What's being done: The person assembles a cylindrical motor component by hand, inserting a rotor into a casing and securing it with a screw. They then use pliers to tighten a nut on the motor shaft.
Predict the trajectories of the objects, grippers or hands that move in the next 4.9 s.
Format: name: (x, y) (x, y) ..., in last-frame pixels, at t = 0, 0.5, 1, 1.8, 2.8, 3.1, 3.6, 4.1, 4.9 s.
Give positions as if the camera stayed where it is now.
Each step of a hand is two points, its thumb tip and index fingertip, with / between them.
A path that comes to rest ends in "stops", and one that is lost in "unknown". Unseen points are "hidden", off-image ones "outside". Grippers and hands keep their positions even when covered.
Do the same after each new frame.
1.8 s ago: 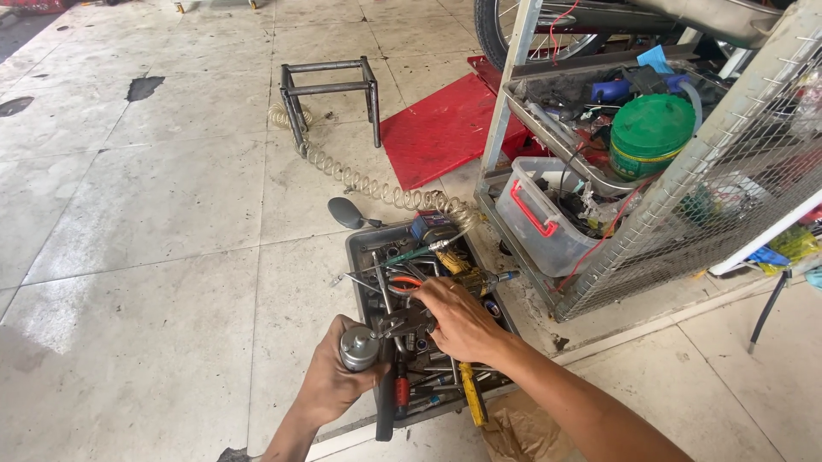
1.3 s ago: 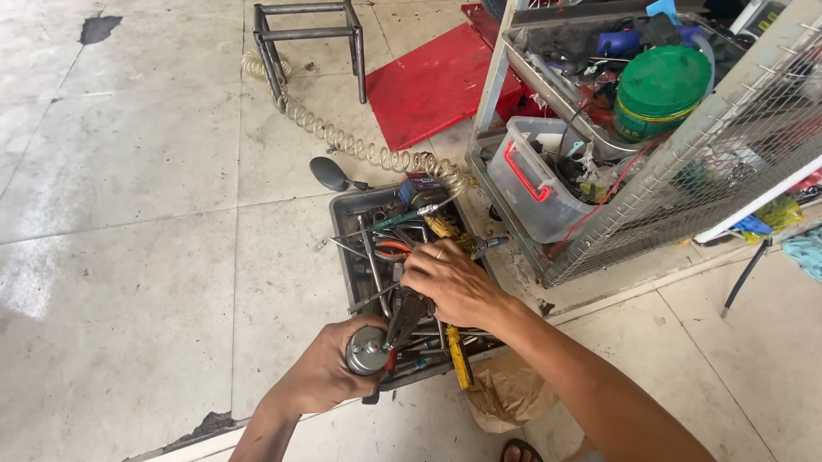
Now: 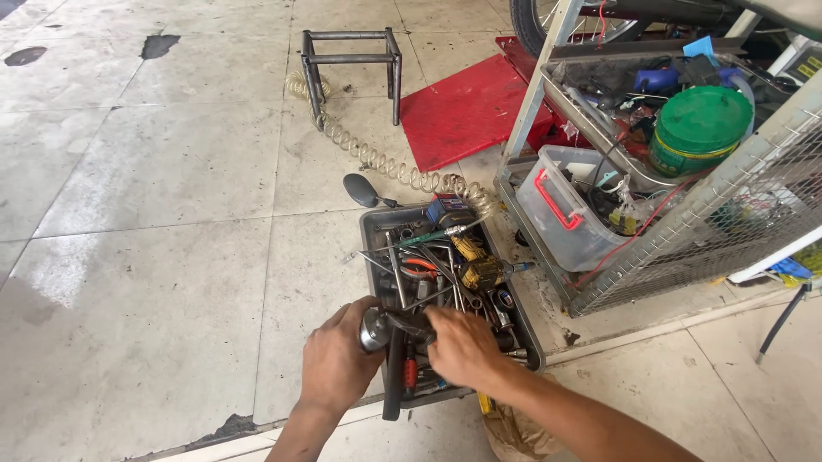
cylindrical metal motor: (374, 329) (380, 373) (390, 390) (373, 349) (376, 362) (388, 382) (372, 345) (387, 386) (390, 389)
red-handled pliers: (416, 326) (429, 339) (427, 361) (415, 330) (415, 339) (421, 352) (409, 333) (423, 356) (424, 360)
left hand: (379, 354)/(378, 306) (389, 418)/(405, 379) (391, 435)/(405, 404) (393, 385)/(400, 335) (390, 400)/(403, 356) (392, 423)/(407, 391) (376, 367)/(375, 328) (393, 426)/(406, 394) (396, 429)/(409, 397)
right hand: (445, 331)/(432, 321) (440, 323)/(427, 306) (444, 341)/(420, 322) (437, 324)/(421, 305) (428, 319)/(422, 307) (438, 333)/(421, 320) (424, 333)/(419, 326) (430, 343)/(420, 325) (429, 350)/(423, 327)

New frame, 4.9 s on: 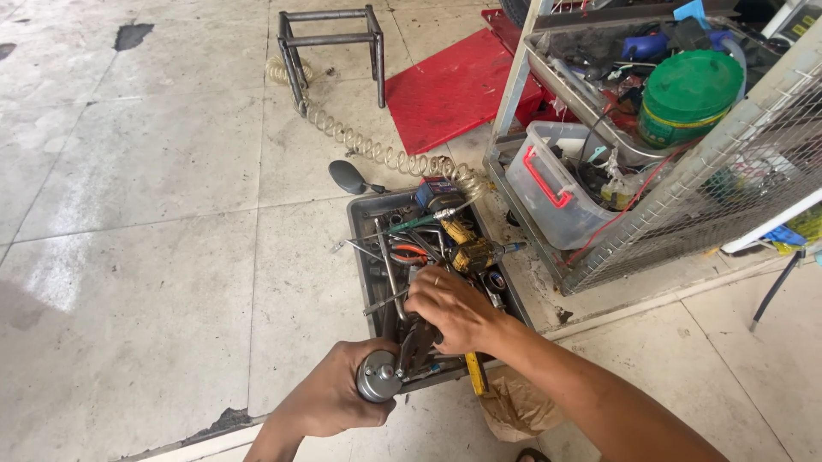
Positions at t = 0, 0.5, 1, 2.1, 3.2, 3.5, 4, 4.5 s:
cylindrical metal motor: (379, 375) (364, 340) (383, 387) (377, 355) (377, 343) (375, 346) (374, 344) (338, 305)
red-handled pliers: (417, 343) (402, 317) (419, 358) (411, 325) (414, 329) (414, 332) (413, 332) (409, 320)
left hand: (387, 415)/(399, 382) (375, 360)/(366, 314) (387, 429)/(401, 398) (386, 371)/(378, 327) (395, 376)/(400, 337) (391, 381)/(400, 341) (389, 378)/(397, 343) (358, 315)/(327, 289)
right hand: (423, 332)/(414, 310) (419, 311)/(410, 295) (415, 336)/(413, 318) (410, 316)/(412, 302) (437, 313)/(419, 305) (437, 315)/(422, 309) (424, 326)/(415, 321) (415, 337)/(412, 331)

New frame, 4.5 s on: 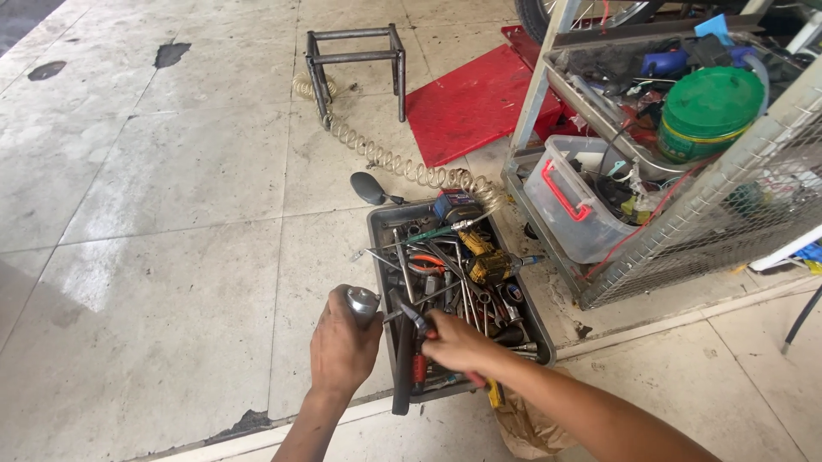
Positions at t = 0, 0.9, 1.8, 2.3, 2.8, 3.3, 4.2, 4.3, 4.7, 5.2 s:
cylindrical metal motor: (361, 307) (392, 311) (396, 312) (381, 305) (382, 317) (375, 308) (372, 323) (365, 313) (370, 348) (370, 348)
red-handled pliers: (425, 329) (469, 302) (469, 302) (446, 310) (447, 294) (432, 311) (419, 327) (412, 333) (413, 342) (415, 343)
left hand: (379, 318)/(352, 291) (384, 331)/(384, 288) (386, 316)/(386, 287) (397, 329)/(386, 304) (401, 343)/(398, 312) (392, 328)/(383, 307) (376, 339)/(374, 308) (366, 315)/(358, 295) (379, 376)/(382, 348) (378, 377)/(384, 347)
right hand: (431, 346)/(428, 340) (410, 311)/(416, 320) (410, 304)/(410, 321) (444, 324)/(455, 295) (458, 316)/(462, 312) (438, 333)/(425, 316) (445, 333)/(426, 318) (426, 353)/(415, 339) (442, 325)/(424, 311) (447, 328)/(426, 316)

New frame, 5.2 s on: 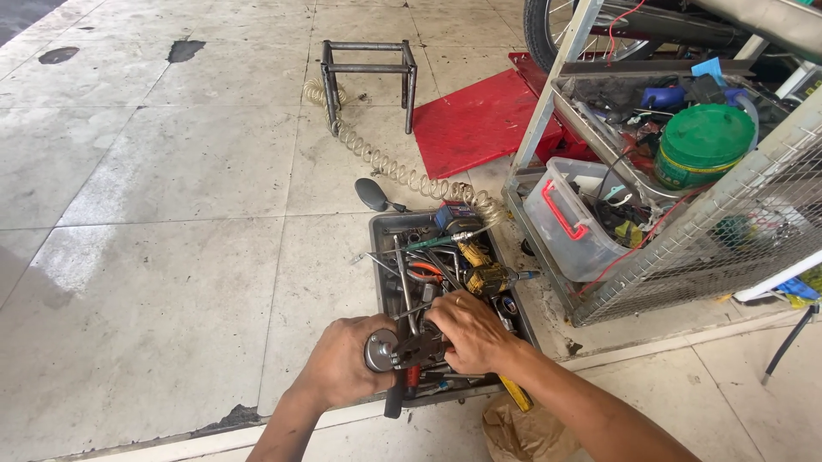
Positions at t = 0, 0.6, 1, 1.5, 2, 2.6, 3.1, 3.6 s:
cylindrical metal motor: (381, 350) (379, 342) (385, 361) (378, 342) (387, 373) (382, 359) (376, 342) (401, 373)
red-handled pliers: (421, 348) (422, 345) (426, 357) (418, 346) (424, 362) (426, 356) (417, 343) (433, 364)
left hand: (389, 379)/(396, 350) (387, 348)/(384, 324) (392, 375)/(397, 339) (383, 347)/(381, 322) (390, 403)/(400, 368) (387, 379)/(394, 348) (382, 354)/(381, 321) (406, 401)/(413, 377)
right hand: (452, 334)/(433, 322) (451, 337)/(436, 323) (432, 335)/(432, 325) (444, 353)/(432, 329) (447, 333)/(432, 322) (445, 333)/(442, 330) (428, 334)/(424, 322) (444, 330)/(429, 316)

